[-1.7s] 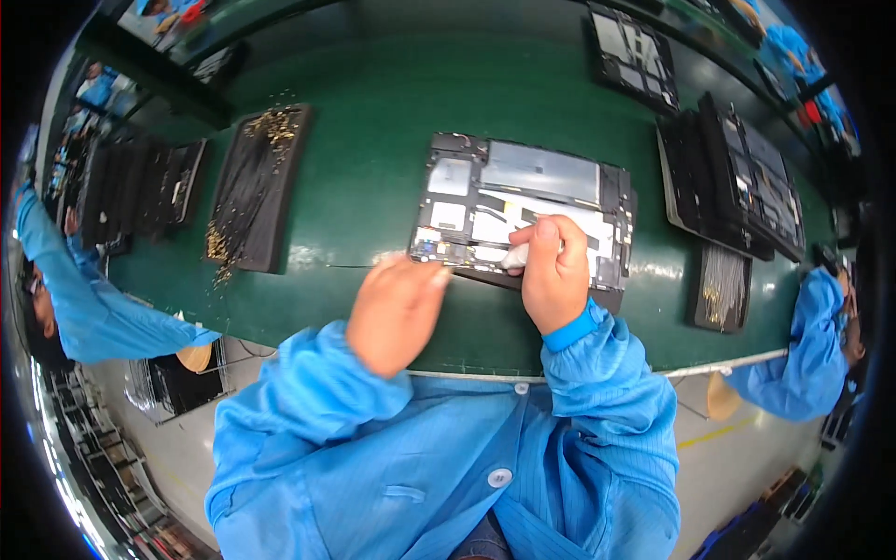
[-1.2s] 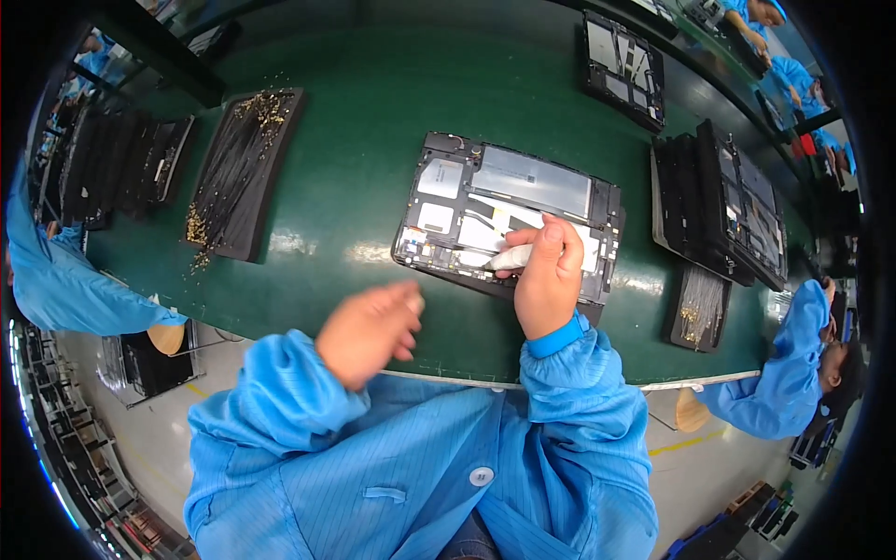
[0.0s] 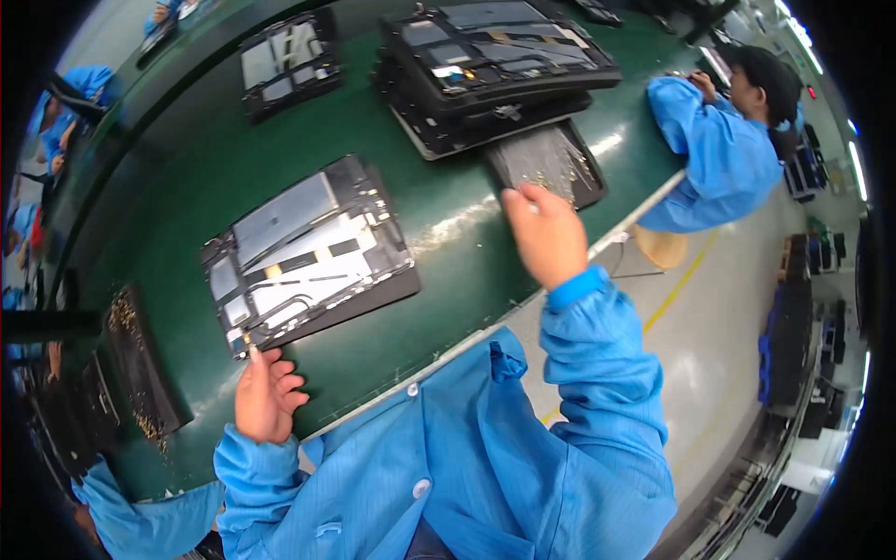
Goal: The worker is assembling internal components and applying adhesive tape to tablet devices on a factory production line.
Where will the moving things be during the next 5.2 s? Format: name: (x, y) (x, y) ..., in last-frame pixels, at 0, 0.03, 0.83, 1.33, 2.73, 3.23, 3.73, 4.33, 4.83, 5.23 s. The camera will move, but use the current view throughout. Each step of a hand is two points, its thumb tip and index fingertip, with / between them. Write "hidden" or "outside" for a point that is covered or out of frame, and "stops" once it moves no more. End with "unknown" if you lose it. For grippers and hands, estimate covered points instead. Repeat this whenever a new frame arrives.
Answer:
open tablet assembly on black foam pad: (308, 256) (308, 256) (308, 256) (308, 256) (308, 256) (198, 242) (136, 223) (112, 223) stops
open tablet assembly on black foam pad: (287, 62) (287, 62) (287, 62) (287, 62) (287, 62) (287, 62) (287, 62) (170, 116) (213, 207) (300, 283)
small white glue bottle: hidden hidden (453, 395) (423, 317) (467, 283) (245, 332) hidden hidden hidden hidden
thin grey antenna cable: (545, 191) (545, 191) (409, 413) (352, 303) hidden hidden hidden hidden hidden hidden
left hand: (251, 346)/(283, 351) (253, 346)/(283, 351) (376, 410)/(363, 383) (352, 321)/(349, 309) (233, 311)/(237, 311) (156, 318)/(188, 291) (106, 255)/(112, 247) (169, 165)/(179, 182) (175, 258)/(187, 241) (150, 328)/(146, 333)
right hand: (490, 194)/(495, 189) (529, 204)/(535, 199) (434, 403)/(440, 395) (400, 263)/(400, 265) (425, 218)/(435, 213) (205, 259)/(215, 297) (382, 273)/(370, 251) (406, 273)/(390, 257) (390, 345)/(377, 337) (320, 416)/(315, 399)

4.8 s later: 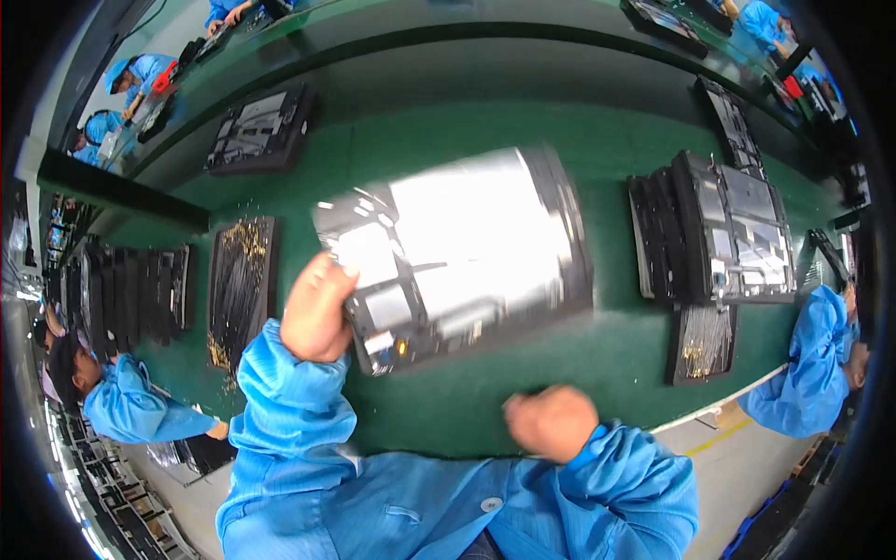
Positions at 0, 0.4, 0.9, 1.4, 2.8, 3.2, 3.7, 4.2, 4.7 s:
open tablet assembly on black foam pad: (455, 259) (488, 333) stops
small white glue bottle: hidden hidden (443, 439) hidden (470, 400) (478, 390) (487, 377) (477, 392) hidden
thin black antenna cable: hidden hidden (243, 278) (327, 419) (368, 395) (365, 395) (371, 373) (440, 372) (441, 340)
left hand: (358, 260)/(374, 240) (267, 276)/(256, 274) (248, 293)/(242, 289) (396, 438)/(395, 427) (435, 402)/(439, 393) (431, 405)/(437, 391) (356, 372)/(366, 367) (435, 409)/(443, 394) (406, 392)/(411, 400)
right hand: (520, 422)/(514, 412) (427, 453)/(427, 435) (420, 430)/(426, 412) (457, 454)/(457, 439) (492, 392)/(493, 371) (434, 397)/(446, 401) (518, 347)/(507, 331) (449, 355)/(453, 325) (404, 355)/(401, 338)

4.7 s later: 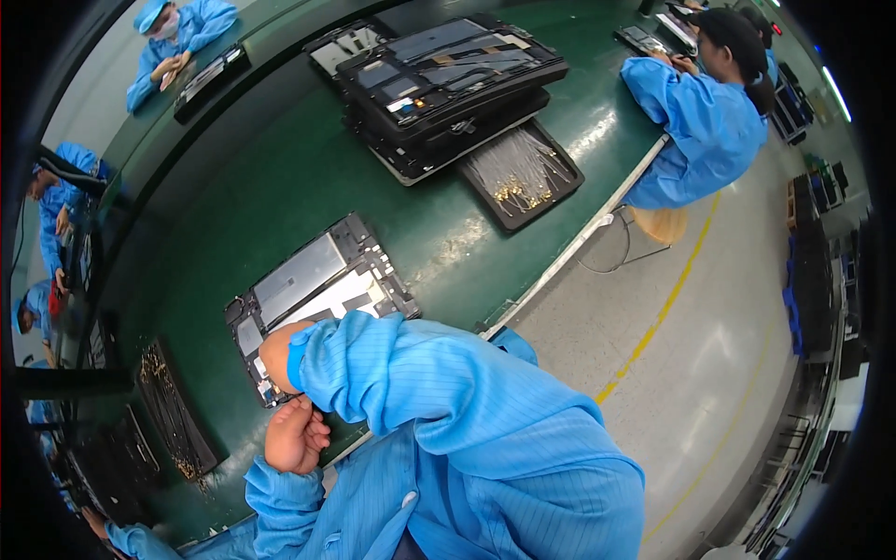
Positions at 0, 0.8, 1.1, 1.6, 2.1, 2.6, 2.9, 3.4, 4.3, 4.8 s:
open tablet assembly on black foam pad: (319, 301) (319, 301) (319, 301) (319, 301) (319, 301) (319, 301) (319, 301) (319, 301) (234, 273) (137, 297)
open tablet assembly on black foam pad: (343, 49) (343, 49) (343, 49) (343, 49) (343, 49) (343, 49) (343, 49) (343, 49) (343, 49) (237, 131)
small white glue bottle: hidden hidden hidden hidden (394, 324) (379, 325) (366, 336) (445, 307) hidden hidden
thin black antenna cable: (293, 342) (267, 303) (267, 303) (267, 303) (267, 303) (267, 303) (267, 303) (267, 303) hidden hidden
thin grey antenna cable: hidden hidden (542, 178) (386, 409) (370, 343) (367, 338) hidden hidden hidden hidden
left hand: (303, 401)/(312, 406) (278, 396)/(306, 399) (288, 398)/(310, 399) (390, 427)/(383, 409) (363, 360)/(360, 347) (363, 357)/(358, 344) (363, 361)/(360, 346) (253, 372)/(240, 362) (210, 299)/(218, 287) (217, 180)/(229, 192)
right hand: (294, 378)/(290, 369) (527, 190)/(535, 186) (543, 188)/(544, 189) (400, 417)/(401, 422) (405, 293)/(402, 274) (389, 306)/(388, 285) (362, 322)/(360, 310) (410, 264)/(409, 261) (404, 288)/(397, 271) (424, 292)/(407, 283)

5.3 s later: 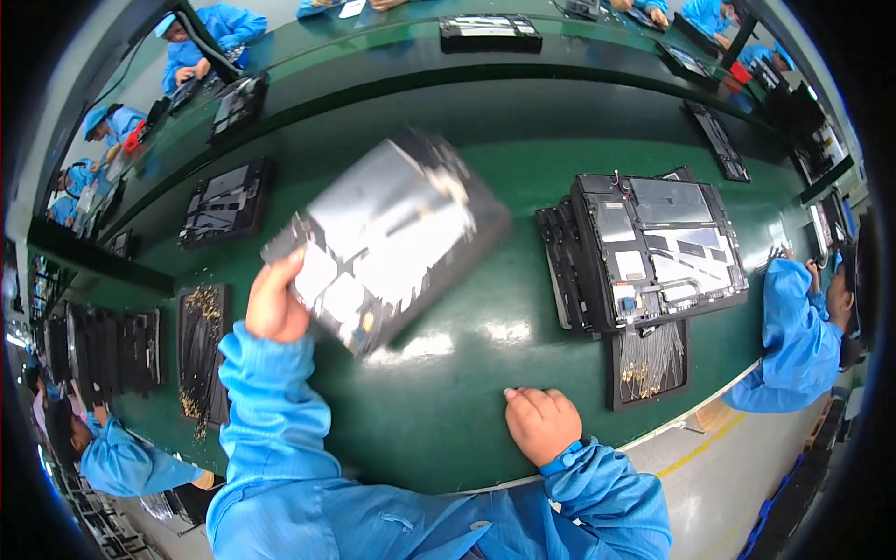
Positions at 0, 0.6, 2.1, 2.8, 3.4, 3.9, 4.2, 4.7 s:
open tablet assembly on black foam pad: (388, 242) (395, 367) stops
small white glue bottle: hidden hidden (421, 499) (396, 435) (374, 428) (374, 418) (375, 412) (385, 405)
thin black antenna cable: hidden hidden (258, 458) (292, 438) (290, 434) (288, 436) (317, 428) hidden
left hand: (300, 255)/(315, 237) (210, 343)/(207, 345) (327, 465)/(319, 448) (353, 431)/(352, 422) (350, 431)/(351, 419) (345, 435)/(348, 419) (326, 438)/(337, 437) (338, 459)/(340, 439)
right hand: (517, 403)/(516, 397) (498, 428)/(517, 408) (391, 478)/(405, 477) (399, 398)/(405, 377) (386, 419)/(393, 399) (337, 426)/(349, 420) (377, 394)/(380, 381) (394, 374)/(395, 352)

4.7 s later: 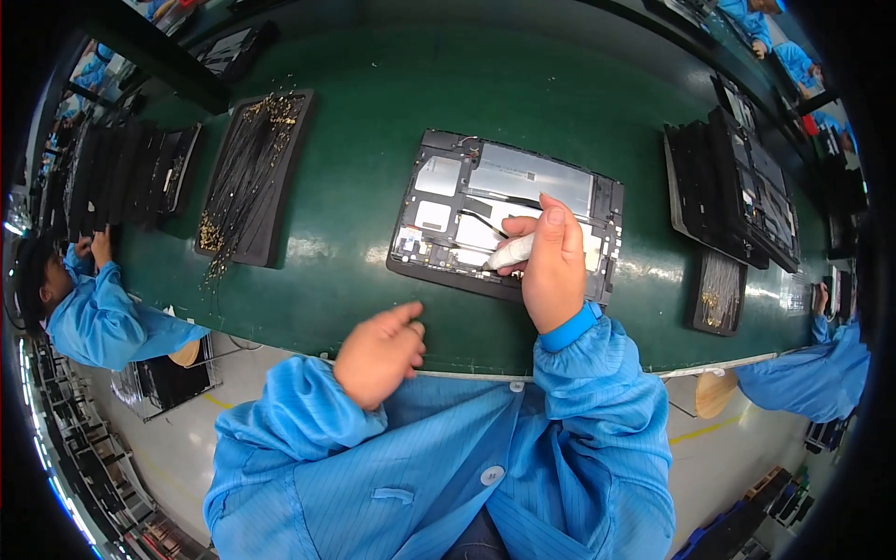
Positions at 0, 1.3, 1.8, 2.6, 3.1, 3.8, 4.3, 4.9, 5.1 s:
open tablet assembly on black foam pad: (507, 220) (507, 220) (507, 220) (507, 220) (507, 220) (507, 220) (507, 220) (461, 134) (390, 64)
small white glue bottle: (512, 252) hidden hidden (600, 330) (586, 297) (604, 324) (615, 339) hidden hidden
thin grey antenna cable: hidden (715, 309) (654, 302) (434, 278) (439, 291) (432, 290) hidden hidden hidden
left hand: (415, 320)/(411, 301) (406, 261)/(419, 284) (525, 353)/(526, 317) (519, 306)/(533, 295) (524, 299)/(534, 288) (514, 301)/(526, 289) (386, 214)/(367, 199) (473, 155)/(484, 163) (407, 62)/(415, 71)
right hand: (553, 210)/(535, 199) (711, 312)/(714, 308) (734, 345)/(731, 328) (635, 287)/(629, 271) (608, 288)/(624, 265) (565, 284)/(579, 259) (624, 279)/(622, 266) (577, 266)/(577, 258) (628, 326)/(637, 316)

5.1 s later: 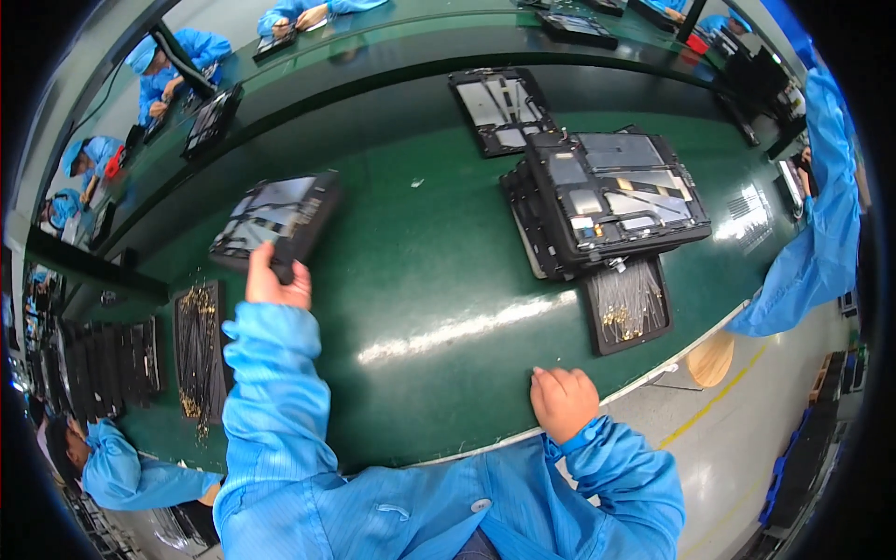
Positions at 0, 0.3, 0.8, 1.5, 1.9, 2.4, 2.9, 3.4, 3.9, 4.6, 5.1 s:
open tablet assembly on black foam pad: (276, 221) (196, 220) stops
open tablet assembly on black foam pad: (501, 109) (501, 109) (506, 113) (438, 118) (391, 292) (406, 342) stops
small white glue bottle: hidden hidden hidden hidden hidden hidden (491, 411) (409, 460) (414, 436) (421, 404) (399, 397)
thin black antenna cable: hidden hidden hidden hidden hidden hidden hidden (277, 448) (293, 445) (312, 427) (315, 425)
left hand: (266, 241)/(277, 242) (336, 191)/(343, 212) (454, 142)/(457, 154) (380, 149)/(383, 143) (272, 308)/(291, 289) (221, 321)/(209, 315) (187, 349)/(184, 344) (352, 463)/(353, 449) (363, 463)/(366, 451) (377, 414)/(375, 406) (378, 413)/(377, 403)
right hand: (531, 378)/(535, 367) (534, 379)/(535, 368) (563, 395)/(568, 381) (561, 394)/(566, 379) (564, 381)/(568, 372) (552, 376)/(560, 364) (467, 405)/(475, 382) (379, 468)/(378, 450) (396, 460)/(402, 460) (417, 368)/(420, 355) (411, 385)/(413, 368)

